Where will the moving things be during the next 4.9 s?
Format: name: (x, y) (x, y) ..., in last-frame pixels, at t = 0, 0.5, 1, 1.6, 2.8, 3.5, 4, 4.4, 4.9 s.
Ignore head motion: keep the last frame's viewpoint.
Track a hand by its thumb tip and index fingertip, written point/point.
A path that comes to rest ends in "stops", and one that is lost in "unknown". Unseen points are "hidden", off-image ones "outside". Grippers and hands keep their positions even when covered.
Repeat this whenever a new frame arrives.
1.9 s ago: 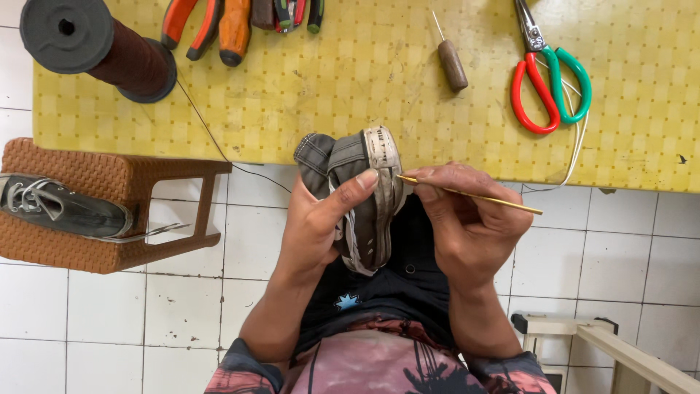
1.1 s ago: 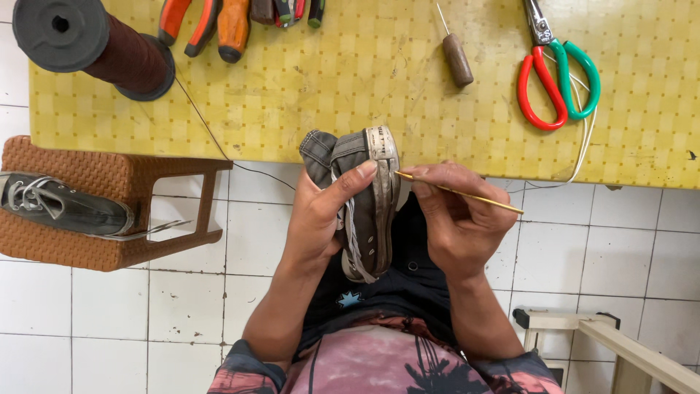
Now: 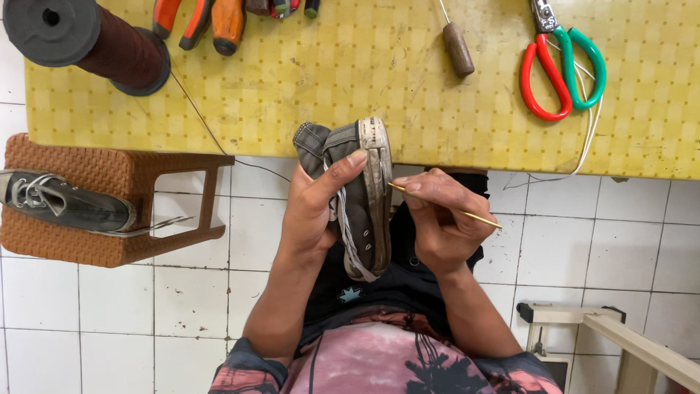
dark grey Converse high-top sneaker: (354, 192) (353, 192) (356, 190) (353, 185) (356, 187) (359, 188) (359, 188) (355, 187) (344, 162)
thin gold metal tool: (445, 205) (444, 218) (452, 170) (445, 168) (441, 201) (443, 219) (450, 239) (451, 246) (448, 308)
left hand: (364, 170)/(351, 136) (377, 258)/(376, 196) (373, 167)/(367, 146) (367, 145)/(360, 122) (363, 149)/(345, 118) (360, 157)/(341, 127) (361, 162)/(337, 133) (355, 161)/(329, 133) (336, 149)/(311, 117)
right hand: (401, 191)/(405, 193) (406, 204)/(411, 211) (412, 160)/(417, 158) (410, 161)/(412, 159) (405, 196)/(406, 194) (408, 214)/(408, 211) (412, 235)/(412, 234) (412, 244)/(409, 244) (421, 289)/(421, 297)

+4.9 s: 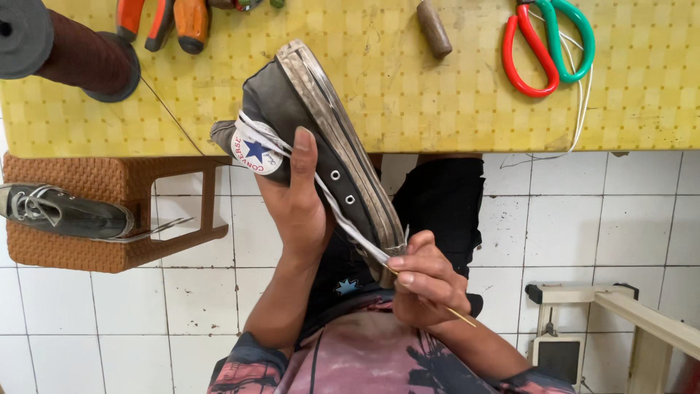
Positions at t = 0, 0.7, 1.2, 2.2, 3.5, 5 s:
dark grey Converse high-top sneaker: (317, 155) (302, 134) (310, 133) (339, 136) (323, 133) (323, 129)
thin gold metal tool: (432, 298) (396, 276) (407, 270) (469, 211) (457, 235) (456, 245)
left hand: (304, 142)/(281, 110) (238, 130)/(247, 94) (381, 236)/(342, 178) (390, 227)/(330, 155) (383, 221)/(347, 166) (379, 207)/(335, 151)
right hand: (405, 279)/(405, 288) (377, 290)/(375, 285) (382, 270)/(382, 280) (434, 219)/(434, 209) (419, 235)/(418, 233) (419, 243)/(423, 240)

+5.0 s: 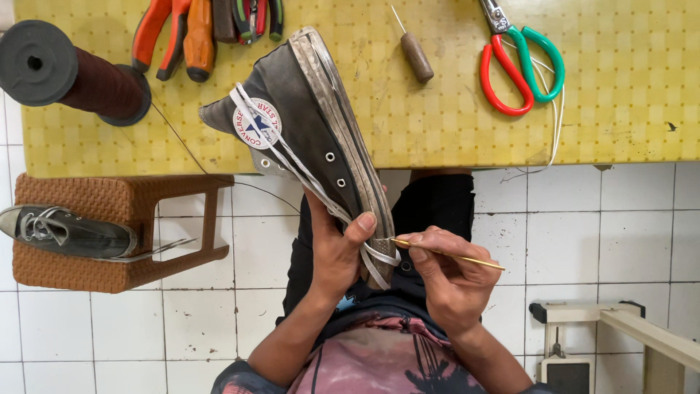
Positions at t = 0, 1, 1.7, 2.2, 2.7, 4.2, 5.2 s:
dark grey Converse high-top sneaker: (319, 149) (312, 148) (307, 163) (306, 161) (309, 157) stops
thin gold metal tool: (446, 254) (451, 264) (450, 297) (478, 258) (466, 247) (467, 266) (475, 264)
left hand: (372, 219)/(331, 169) (370, 218)/(329, 172) (376, 245)/(355, 185) (380, 251)/(364, 189) (385, 244)/(383, 212) (385, 237)/(365, 199) (389, 234)/(361, 193)
right hand: (411, 253)/(415, 251) (412, 260)/(415, 258) (418, 305)/(418, 303) (446, 264)/(444, 258) (425, 245)/(426, 243) (424, 263)/(425, 258) (430, 260)/(435, 256)

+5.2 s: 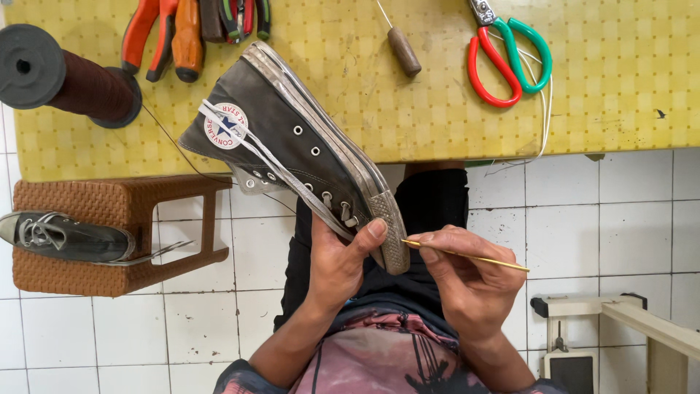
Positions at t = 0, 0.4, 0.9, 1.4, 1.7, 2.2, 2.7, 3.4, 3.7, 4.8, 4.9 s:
dark grey Converse high-top sneaker: (303, 152) (302, 151) (301, 149) (301, 150) (301, 148) (307, 159) (380, 249) (377, 280) (396, 243) (400, 211) (401, 212)
thin gold metal tool: (465, 255) (466, 262) (464, 268) (462, 275) (463, 283) (475, 291) (506, 367) (471, 291) (490, 269) (495, 242) (492, 247)
left hand: (380, 228)/(352, 189) (380, 226)/(354, 190) (378, 222)/(353, 186) (375, 220)/(352, 186) (376, 219)/(350, 183) (373, 230)/(358, 193) (406, 352)/(423, 280) (386, 278)/(418, 285) (412, 238)/(413, 310) (438, 271)/(431, 199) (437, 272)/(429, 200)
right hand: (420, 253)/(425, 248) (419, 257)/(424, 256) (420, 264)/(425, 260) (420, 267)/(424, 265) (422, 272)/(425, 272) (436, 282)/(441, 289) (480, 365)/(474, 363) (445, 292)/(444, 287) (459, 263)/(458, 264) (466, 237)/(462, 237) (461, 242)/(458, 242)

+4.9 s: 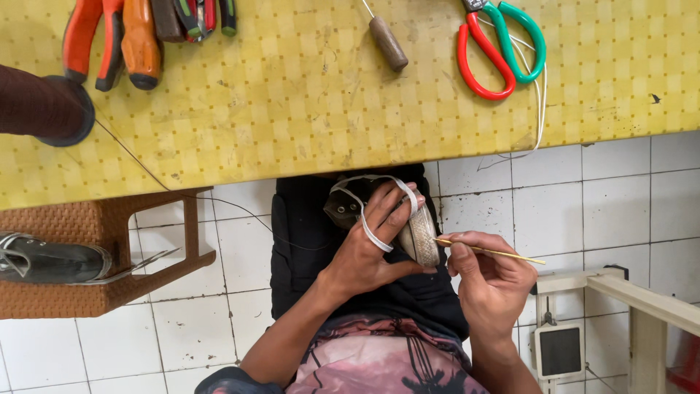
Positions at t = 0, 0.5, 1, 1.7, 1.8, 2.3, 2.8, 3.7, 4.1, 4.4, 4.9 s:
left hand: (434, 278)/(423, 204) (438, 279)/(426, 207) (441, 279)/(428, 211) (443, 274)/(437, 214) (445, 274)/(439, 213) (443, 271)/(433, 209) (441, 271)/(428, 203) (444, 273)/(434, 205) (443, 274)/(430, 207) (446, 277)/(432, 204) (439, 274)/(422, 200)
right hand: (458, 246)/(455, 247) (456, 244)/(454, 243) (457, 248)/(454, 246) (458, 254)/(460, 251) (460, 250)/(460, 248) (455, 251)/(458, 249) (452, 254)/(456, 250) (451, 240)/(454, 242) (456, 247)/(455, 243) (457, 254)/(462, 253) (450, 260)/(453, 257)

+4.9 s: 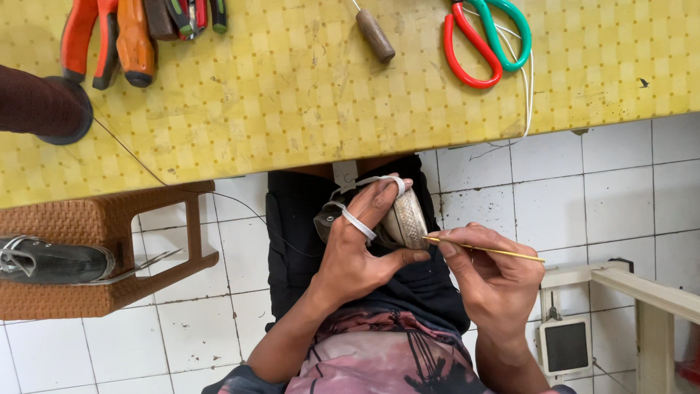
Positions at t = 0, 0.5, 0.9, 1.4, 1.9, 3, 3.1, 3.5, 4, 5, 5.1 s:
dark grey Converse high-top sneaker: (388, 217) (388, 213) (389, 213) (391, 214) (387, 210) (364, 223) (365, 222) (365, 223) (367, 227) (366, 232) (366, 239)
thin gold metal tool: (483, 248) (485, 243) (483, 237) (492, 230) (479, 223) (446, 200) (448, 201) (447, 206) (441, 192) (446, 222) (442, 212)
left hand: (430, 261)/(411, 189) (432, 260)/(413, 186) (433, 259)/(409, 184) (438, 253)/(407, 180) (426, 240)/(396, 169) (399, 215)/(365, 150) (401, 216)/(368, 149) (398, 215)/(369, 151) (398, 233)/(365, 147) (382, 216)/(356, 148) (375, 211)/(349, 147)
right hand: (440, 247)/(443, 244) (441, 241)/(446, 238) (438, 233)/(444, 232) (443, 229)/(448, 224) (434, 223)/(439, 219) (403, 201)/(403, 202) (405, 201)/(404, 202) (404, 204)/(403, 207) (400, 190)/(398, 193) (408, 217)/(406, 216) (401, 209)/(402, 211)

